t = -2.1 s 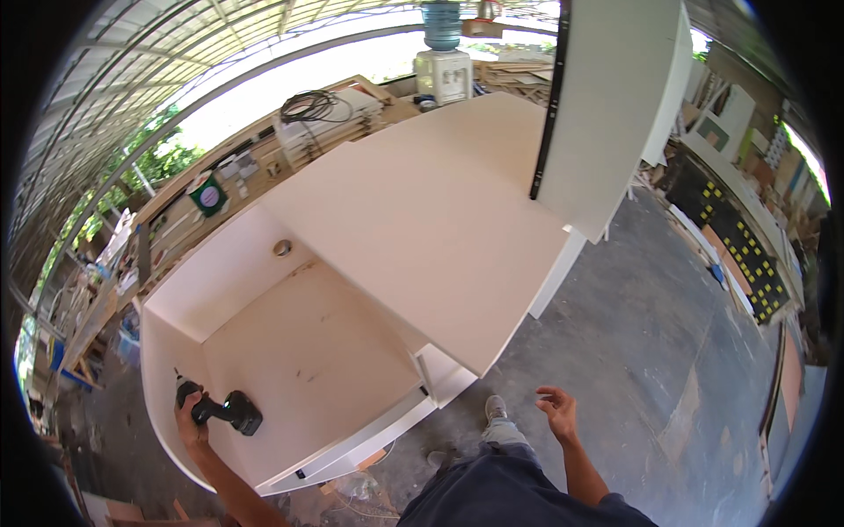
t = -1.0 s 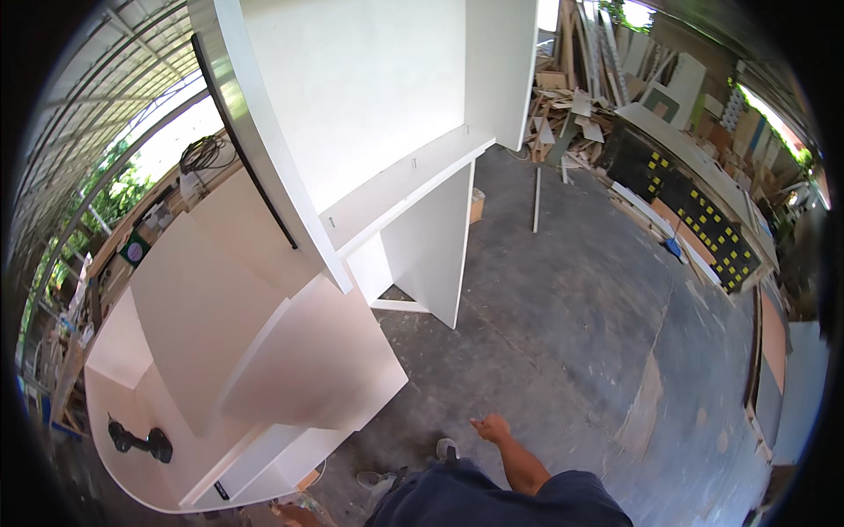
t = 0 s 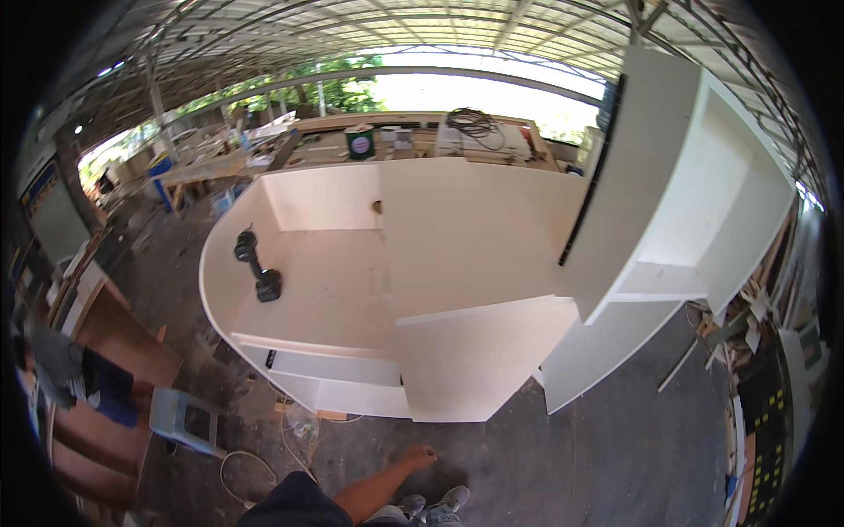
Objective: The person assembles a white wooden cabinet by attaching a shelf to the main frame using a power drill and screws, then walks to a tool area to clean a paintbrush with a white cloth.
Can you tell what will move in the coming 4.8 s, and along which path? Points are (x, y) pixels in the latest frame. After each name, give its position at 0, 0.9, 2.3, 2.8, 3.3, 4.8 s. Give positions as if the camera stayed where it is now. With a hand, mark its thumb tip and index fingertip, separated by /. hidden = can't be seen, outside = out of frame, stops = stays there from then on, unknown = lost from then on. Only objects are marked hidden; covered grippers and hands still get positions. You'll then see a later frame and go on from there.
left hand: (436, 459)/(433, 455) outside (199, 443)/(201, 446) (199, 381)/(201, 387) (186, 287)/(188, 290) (167, 241)/(168, 245)
right hand: outside (496, 508)/(495, 511) (308, 426)/(307, 431) (276, 379)/(275, 382) (249, 327)/(250, 329) (225, 239)/(227, 242)

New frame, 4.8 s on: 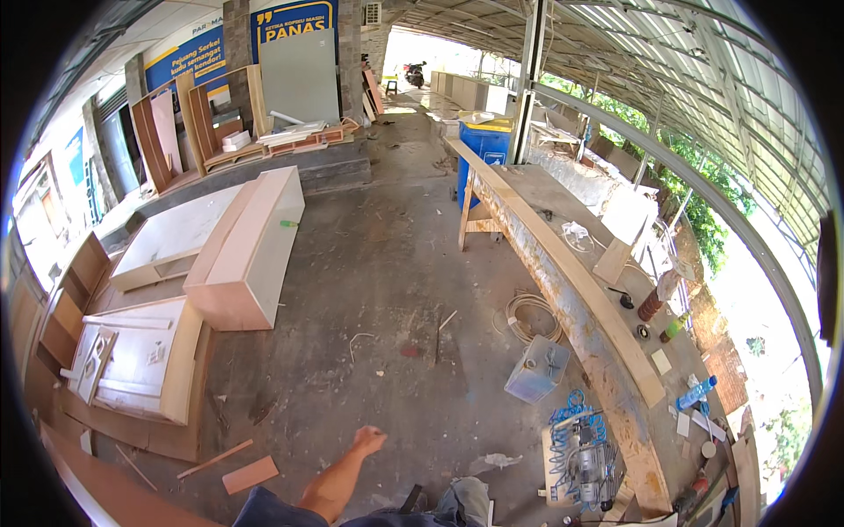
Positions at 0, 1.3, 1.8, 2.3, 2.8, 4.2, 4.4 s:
left hand: (386, 435)/(383, 436) (386, 343)/(383, 346) (423, 326)/(421, 330) (413, 328)/(409, 329) (455, 343)/(452, 344) (576, 443)/(580, 421) (583, 457)/(587, 432)
right hand: outside (502, 404)/(506, 404) (497, 393)/(496, 397) (453, 417)/(447, 427) (433, 444)/(430, 453) outside outside

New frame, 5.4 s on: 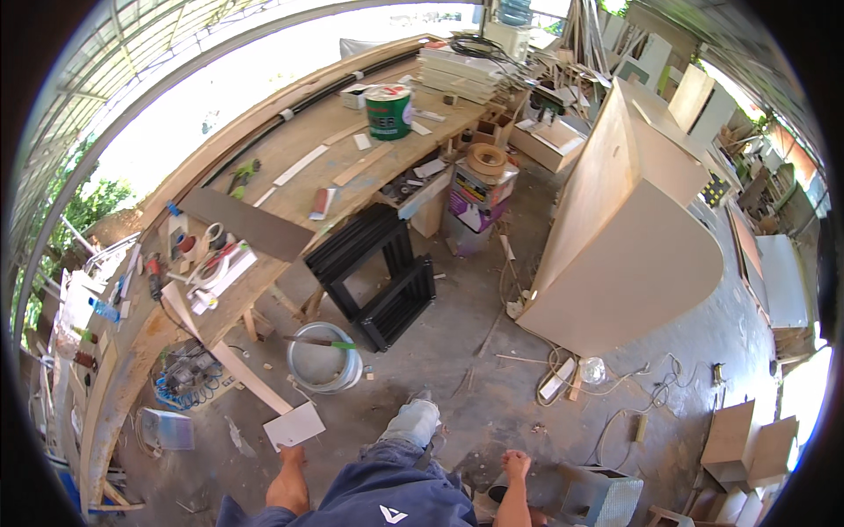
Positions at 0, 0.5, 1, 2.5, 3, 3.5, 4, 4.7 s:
left hand: (299, 443)/(285, 439) (399, 352)/(391, 352) (537, 319)/(531, 316) (646, 233)/(644, 222) (676, 281)/(672, 280) (680, 282)/(676, 284) (685, 262)/(679, 262) (725, 243)/(722, 243)
right hand: (509, 452)/(505, 453) (517, 442)/(517, 444) (570, 424)/(567, 424) (612, 450)/(607, 452) (672, 403)/(668, 404) (676, 396)/(671, 399) (725, 322)/(722, 324) (723, 323)/(722, 324)

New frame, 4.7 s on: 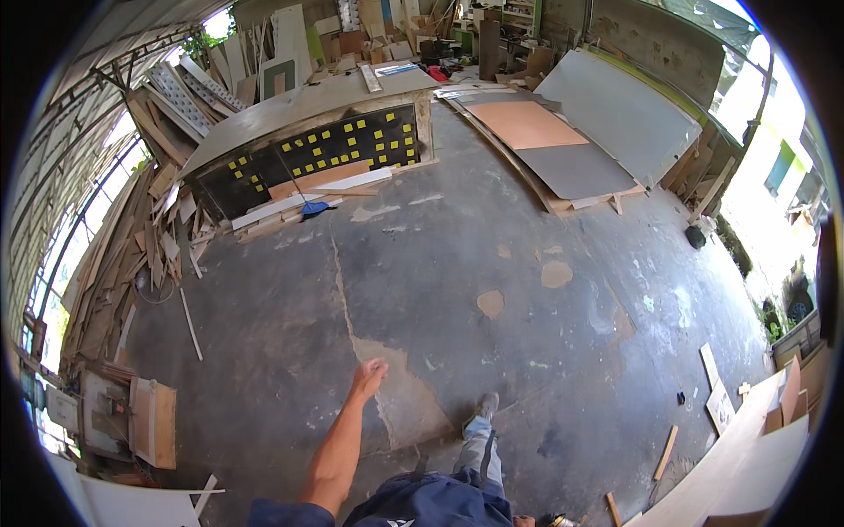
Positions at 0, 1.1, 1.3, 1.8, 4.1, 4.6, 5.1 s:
left hand: (385, 366)/(384, 361) (441, 149)/(440, 150) (442, 77)/(440, 77) (484, 34)/(481, 34) unknown
right hand: (509, 504)/(508, 507) (556, 279)/(553, 281) (550, 273)/(549, 276) (529, 122)/(529, 126) (420, 57)/(421, 59) (419, 73)/(420, 75) (408, 68)/(408, 69)

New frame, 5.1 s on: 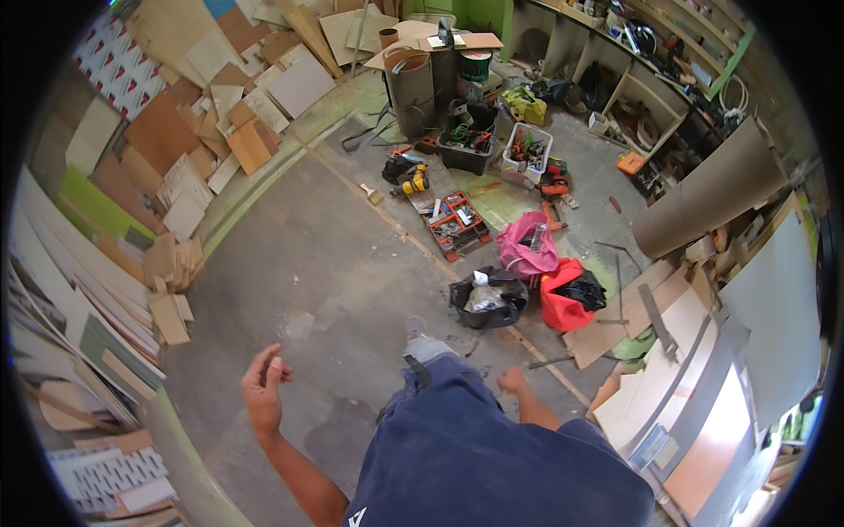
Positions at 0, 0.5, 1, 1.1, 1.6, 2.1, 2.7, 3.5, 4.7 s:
orange-handled paintbrush: (483, 190) (483, 190) (483, 190) (483, 190) (483, 190) (476, 196) (479, 223) (462, 306) (440, 283)
white cloth: (484, 298) (484, 298) (484, 298) (484, 298) (484, 298) (484, 298) (484, 298) (484, 298) (424, 275)
left hand: (274, 362)/(278, 351) (301, 324)/(305, 327) (361, 209)/(358, 213) (382, 200)/(380, 203) (469, 210)/(468, 207) (465, 209)/(468, 202) (459, 241)/(459, 241) (356, 197)/(352, 203) (437, 251)/(452, 256)
right hand: (498, 379)/(501, 383) (441, 247)/(443, 251) (447, 276)/(451, 279) (445, 280)/(451, 281) (438, 276)/(453, 276) (443, 268)/(456, 270) (429, 265)/(441, 272) (455, 309)/(457, 318) (434, 286)/(438, 284)

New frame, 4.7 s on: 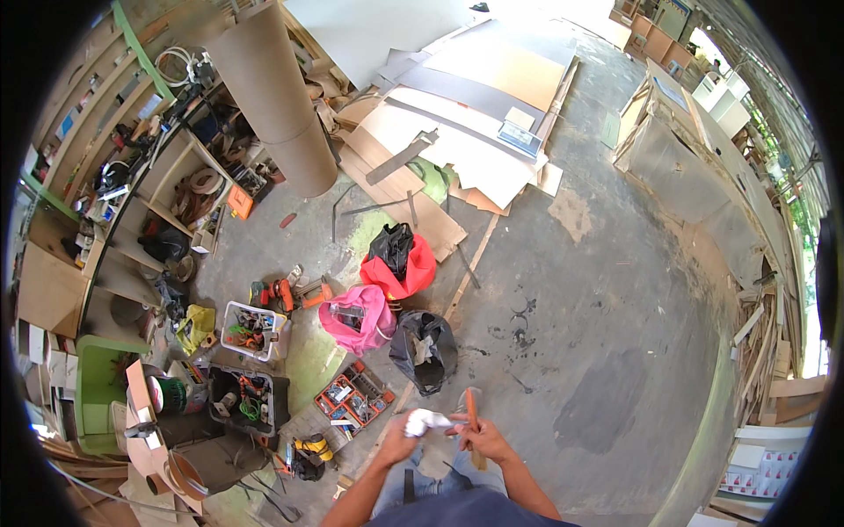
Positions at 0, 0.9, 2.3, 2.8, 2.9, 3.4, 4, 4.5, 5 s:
orange-handled paintbrush: (473, 426) (639, 310) (553, 269) (493, 355) (484, 370) (380, 422) (337, 423) (357, 440) (334, 429)
white cloth: (423, 422) (453, 439) (601, 431) (557, 492) (541, 495) (550, 483) (578, 508) (448, 438) (439, 444)
small white block: hidden hidden hidden hidden hidden hidden (341, 417) (368, 441) (345, 429)
left hand: (424, 431)/(424, 414) (457, 410)/(453, 417) (601, 446)/(606, 436) (557, 504)/(553, 511) (535, 512)/(531, 518) (498, 500)/(497, 502) (498, 510)/(506, 515) (374, 453)/(360, 445) (357, 451)/(350, 449)
right hand: (464, 425)/(458, 419) (629, 314)/(627, 316) (554, 276)/(552, 280) (500, 361)/(499, 361) (490, 373)/(489, 373) (387, 422)/(391, 415) (345, 417)/(341, 412) (368, 443)/(365, 437) (344, 432)/(344, 430)

